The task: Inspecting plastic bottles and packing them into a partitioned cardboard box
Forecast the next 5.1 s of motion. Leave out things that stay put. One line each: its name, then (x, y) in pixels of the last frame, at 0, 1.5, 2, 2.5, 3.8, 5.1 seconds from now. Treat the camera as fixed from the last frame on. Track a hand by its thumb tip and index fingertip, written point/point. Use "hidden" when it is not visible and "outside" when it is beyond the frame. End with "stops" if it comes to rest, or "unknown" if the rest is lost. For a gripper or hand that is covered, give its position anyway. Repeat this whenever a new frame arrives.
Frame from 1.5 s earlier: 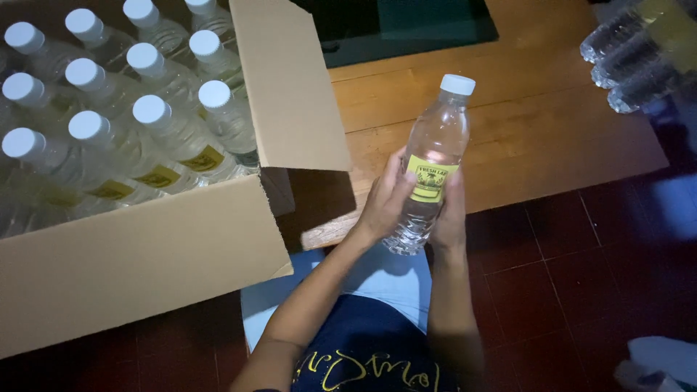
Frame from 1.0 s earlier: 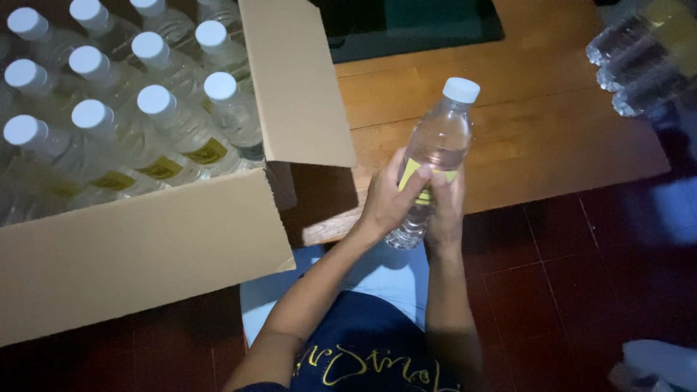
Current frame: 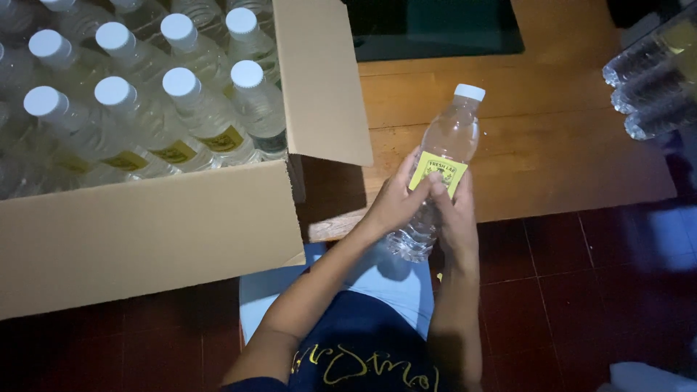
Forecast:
clear water bottle with yellow label: (439, 175) (255, 42) (241, 71) (168, 113) hidden (142, 168)
clear water bottle with yellow label: (667, 113) hidden hidden hidden outside (464, 70)
left hand: (444, 173)/(428, 148) (305, 124)/outside (175, 27)/outside (139, 101)/(143, 90) (565, 122)/(570, 118) (477, 90)/(468, 33)

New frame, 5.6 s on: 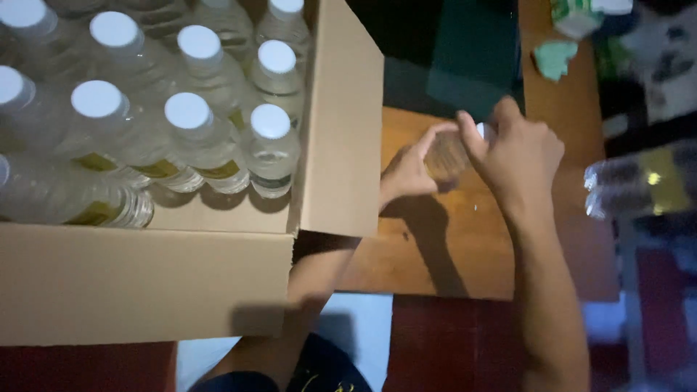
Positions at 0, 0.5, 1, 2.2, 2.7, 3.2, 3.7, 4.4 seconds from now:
clear water bottle with yellow label: (446, 158) (450, 153) (454, 154) (451, 169) (440, 171) (428, 201) (439, 237) (456, 270)
left hand: (456, 192)/(456, 129) (459, 184)/(463, 129) (461, 185)/(464, 130) (440, 194)/(452, 135) (452, 198)/(450, 133) (443, 181)/(418, 168) (445, 233)/(439, 204) (457, 263)/(460, 226)
right hand: (460, 118)/(500, 134) (482, 149)/(482, 139) (487, 154)/(487, 124) (482, 150)/(496, 144) (512, 161)/(507, 132) (455, 200)/(447, 183) (448, 234)/(438, 215) (496, 273)/(464, 234)

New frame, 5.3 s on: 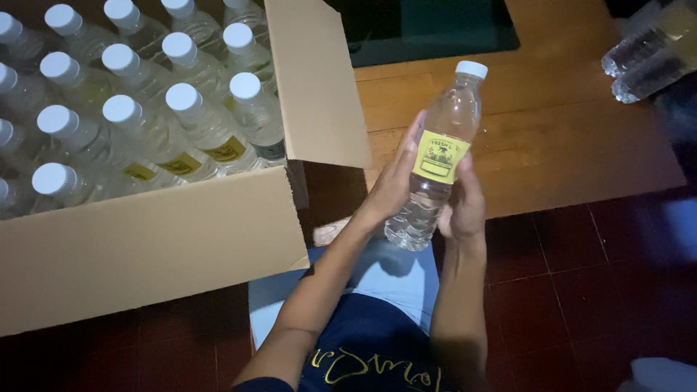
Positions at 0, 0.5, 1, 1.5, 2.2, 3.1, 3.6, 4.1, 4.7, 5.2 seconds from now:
clear water bottle with yellow label: (438, 159) (437, 160) (440, 162) (439, 164) (435, 165) (471, 177) (410, 206) (135, 20) (184, 160) (127, 195)
left hand: (417, 142)/(426, 112) (442, 165)/(423, 112) (421, 151)/(425, 129) (434, 163)/(432, 140) (411, 146)/(422, 129) (459, 226)/(431, 146) (308, 382)/(291, 174) outside (61, 154)/(61, 147) (99, 139)/(108, 106)
right hand: (456, 155)/(453, 126) (440, 166)/(448, 136) (452, 167)/(443, 141) (441, 161)/(433, 135) (464, 158)/(436, 139) (527, 149)/(522, 110) unknown

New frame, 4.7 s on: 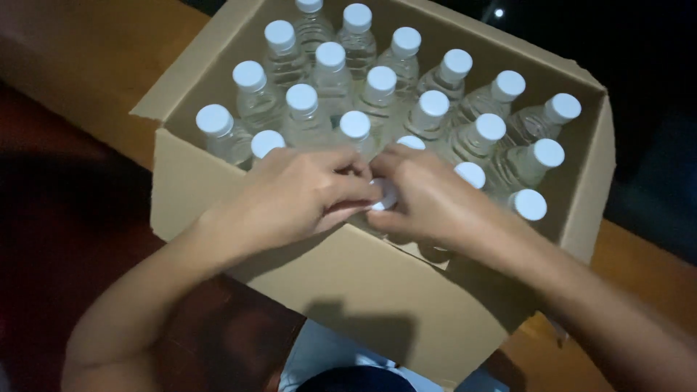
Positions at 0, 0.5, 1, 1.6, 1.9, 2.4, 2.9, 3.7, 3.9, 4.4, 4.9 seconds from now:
clear water bottle with yellow label: (379, 203) (360, 222) hidden hidden hidden (376, 233) stops
clear water bottle with yellow label: outside outside outside outside outside (684, 322) (655, 292) (660, 302) (665, 304) (650, 297) (611, 291)
left hand: (370, 206)/(371, 198) (394, 203)/(425, 188) outside outside outside outside outside outside outside outside (674, 338)/(676, 286)
right hand: (377, 213)/(375, 192) (439, 202)/(432, 219) outside outside outside outside outside outside outside outside outside/(692, 293)

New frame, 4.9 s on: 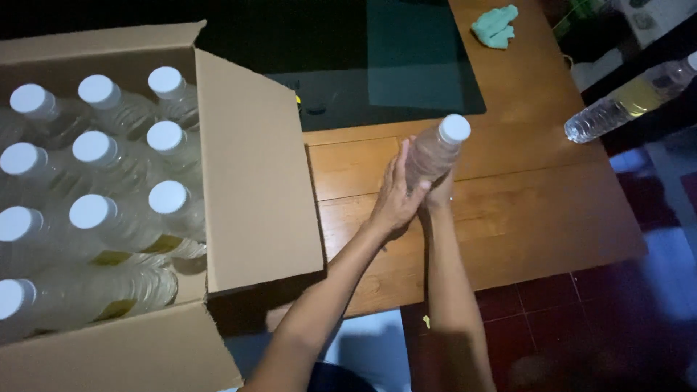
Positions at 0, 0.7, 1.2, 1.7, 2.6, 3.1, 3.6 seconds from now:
clear water bottle with yellow label: (429, 163) (424, 210) (415, 227) (414, 245) (428, 359) hidden hidden
left hand: (426, 184)/(407, 142) (423, 219)/(409, 181) (412, 219)/(405, 184) (409, 232)/(406, 192) outside/(405, 268) outside unknown
right hand: (457, 152)/(430, 138) (442, 212)/(422, 187) (425, 220)/(430, 195) (441, 231)/(418, 206) (505, 331)/(471, 229) unknown

